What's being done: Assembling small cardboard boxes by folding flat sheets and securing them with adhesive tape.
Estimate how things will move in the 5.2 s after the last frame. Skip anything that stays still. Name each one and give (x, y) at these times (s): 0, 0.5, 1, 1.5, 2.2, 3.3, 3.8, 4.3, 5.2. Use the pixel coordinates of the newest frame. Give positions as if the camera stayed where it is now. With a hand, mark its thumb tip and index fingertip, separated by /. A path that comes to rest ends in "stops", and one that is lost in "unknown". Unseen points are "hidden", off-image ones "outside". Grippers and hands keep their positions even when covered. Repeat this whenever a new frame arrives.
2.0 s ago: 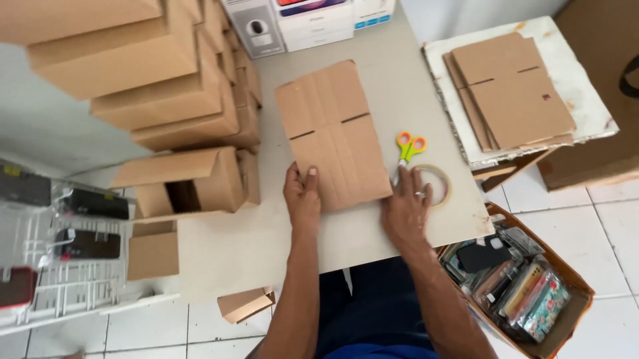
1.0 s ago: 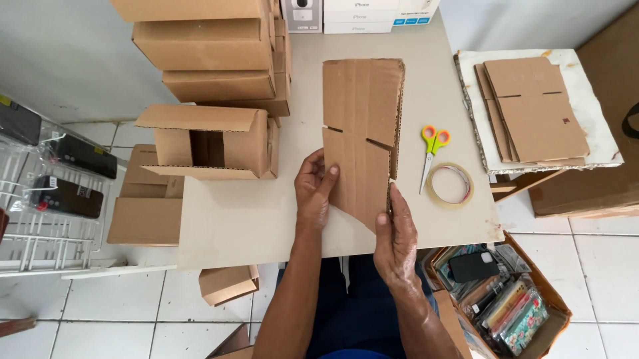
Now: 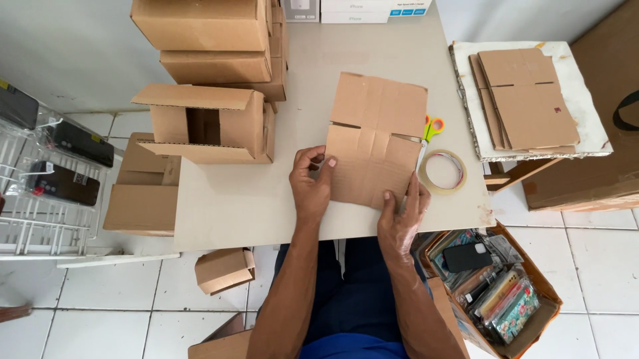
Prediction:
small brown cardboard box folded from a flat sheet: (376, 140) (375, 163) (366, 179) (388, 138) (363, 134) (371, 120) stops
left hand: (334, 158)/(326, 147) (281, 141)/(332, 168) (322, 165)/(321, 135) (325, 182)/(326, 141) (339, 158)/(336, 154) (340, 159)/(343, 159) (336, 157)/(340, 161) (322, 156)/(321, 177) (328, 160)/(334, 126)
right hand: (389, 193)/(416, 173) (394, 193)/(402, 198) (375, 270)/(374, 202) (412, 167)/(406, 157) (391, 166)/(398, 156) (378, 164)/(383, 163) (383, 179)/(384, 176) (412, 169)/(397, 166) (396, 172)/(400, 148)

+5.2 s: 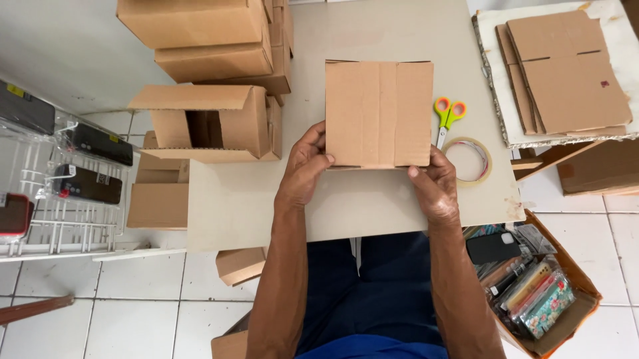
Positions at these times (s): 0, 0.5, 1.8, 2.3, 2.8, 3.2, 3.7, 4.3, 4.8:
small brown cardboard box folded from a flat sheet: (378, 115) (373, 126) (391, 140) (408, 144) (387, 166) (372, 142) (364, 132) (384, 131) (394, 138)
left hand: (332, 158)/(338, 120) (344, 157)/(343, 134) (404, 189)/(395, 164) (394, 203)/(366, 135) (349, 155)/(318, 175) (336, 189)/(344, 160) (328, 176)/(337, 150) (361, 187)/(374, 167) (369, 191)/(379, 163)
right hand: (408, 166)/(414, 139) (390, 175)/(389, 169) (388, 183)/(398, 160) (413, 167)/(414, 146) (436, 159)/(425, 141) (420, 154)/(424, 130) (413, 151)/(415, 134) (412, 189)/(441, 134) (379, 191)/(396, 163)

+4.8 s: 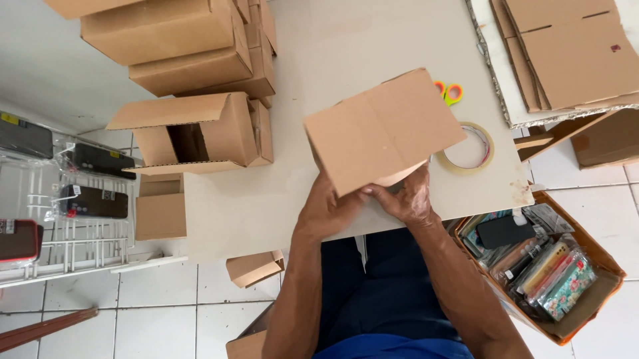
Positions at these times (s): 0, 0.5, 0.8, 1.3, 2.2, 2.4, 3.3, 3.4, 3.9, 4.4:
small brown cardboard box folded from a flat sheet: (382, 132) (363, 136) (407, 152) (376, 152) (352, 119) (358, 117) (375, 117) (371, 118) (327, 108) (347, 161)
left hand: (360, 190)/(367, 161) (398, 182)/(372, 154) (325, 236)/(346, 157) (323, 181)/(329, 188) (354, 175)/(361, 163) (359, 175)/(361, 164) (382, 172)/(362, 141) (397, 191)/(361, 149) (340, 161)/(296, 137) (306, 155)/(310, 137)
right hand: (372, 188)/(387, 157) (370, 171)/(392, 151) (383, 169)/(405, 158) (387, 161)/(408, 159) (359, 171)/(395, 123) (360, 176)/(377, 158) (368, 182)/(377, 170) (369, 185)/(374, 171) (407, 178)/(403, 170) (405, 154)/(386, 111)

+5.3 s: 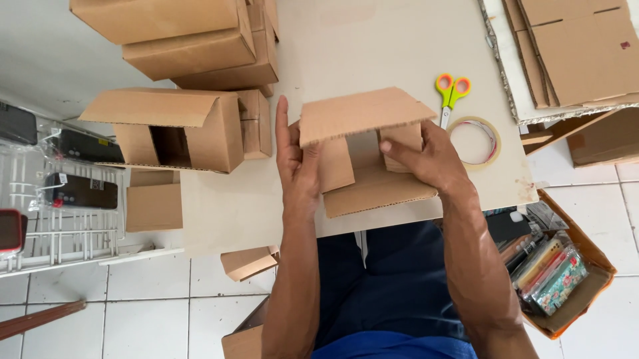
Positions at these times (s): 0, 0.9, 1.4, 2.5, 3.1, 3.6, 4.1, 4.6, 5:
small brown cardboard box folded from a flat sheet: (367, 150) (383, 144) (363, 164) (356, 166) (373, 167) (374, 170) (367, 159) (371, 155) (367, 153)
left hand: (313, 136)/(279, 103) (329, 146)/(308, 111) (314, 145)/(312, 132) (300, 150)/(290, 123) (305, 173)/(304, 127) (362, 195)/(321, 135) (365, 174)/(304, 129) (337, 146)/(335, 122) (359, 161)/(353, 141)
right hand: (384, 149)/(393, 125) (403, 157)/(418, 119) (422, 157)/(391, 153) (400, 223)/(417, 137) (413, 196)/(407, 187) (390, 177)/(428, 133) (384, 159)/(388, 145) (397, 146)/(389, 138) (408, 135)/(396, 127)

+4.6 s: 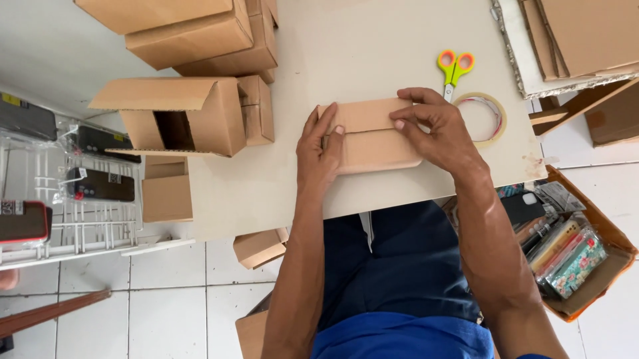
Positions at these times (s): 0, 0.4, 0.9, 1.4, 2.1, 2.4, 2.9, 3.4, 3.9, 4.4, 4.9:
small brown cardboard box folded from a flat sheet: (371, 136) (368, 134) (367, 132) (361, 140) (363, 141) (376, 141) (367, 149) (369, 159) (350, 148) (371, 172) (391, 167)
left hand: (338, 129)/(335, 104) (359, 141)/(353, 123) (355, 135)/(350, 126) (352, 140)/(311, 110) (318, 142)/(300, 112) (319, 141)/(319, 111) (306, 145)/(308, 115) (299, 146)/(325, 118) (333, 137)/(330, 118) (364, 200)/(353, 131) (386, 213)/(345, 137)
right hand: (397, 125)/(389, 117) (409, 114)/(397, 107) (386, 116)/(401, 96) (386, 134)/(407, 95) (415, 149)/(420, 119) (434, 147)/(432, 119) (416, 150)/(415, 119) (405, 165)/(430, 141) (367, 197)/(384, 191) (399, 202)/(407, 152) (387, 213)/(407, 169)

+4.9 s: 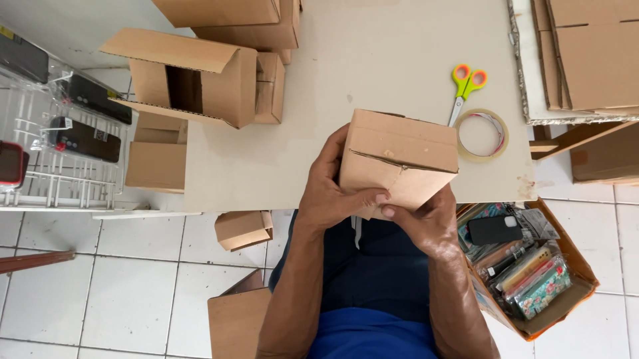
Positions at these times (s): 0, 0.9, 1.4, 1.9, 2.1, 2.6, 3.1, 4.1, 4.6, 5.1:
small brown cardboard box folded from a flat sheet: (397, 160) (385, 165) (387, 171) (383, 181) (382, 174) (398, 195) (394, 199) (383, 192) (375, 178) (375, 176)
left hand: (388, 201)/(360, 122) (373, 175)/(350, 124) (374, 204)/(349, 142) (372, 205)/(356, 159) (382, 202)/(342, 127) (389, 222)/(378, 211) (376, 226)/(381, 227) (367, 231)/(368, 212) (364, 177)/(335, 137) (365, 158)/(341, 139)
right hand: (383, 205)/(410, 166) (386, 192)/(393, 166) (377, 199)/(388, 184) (374, 202)/(389, 187) (383, 196)/(392, 168) (390, 229)/(432, 211) (425, 216)/(431, 214) (426, 222)/(423, 198) (387, 186)/(390, 181) (395, 171)/(387, 185)

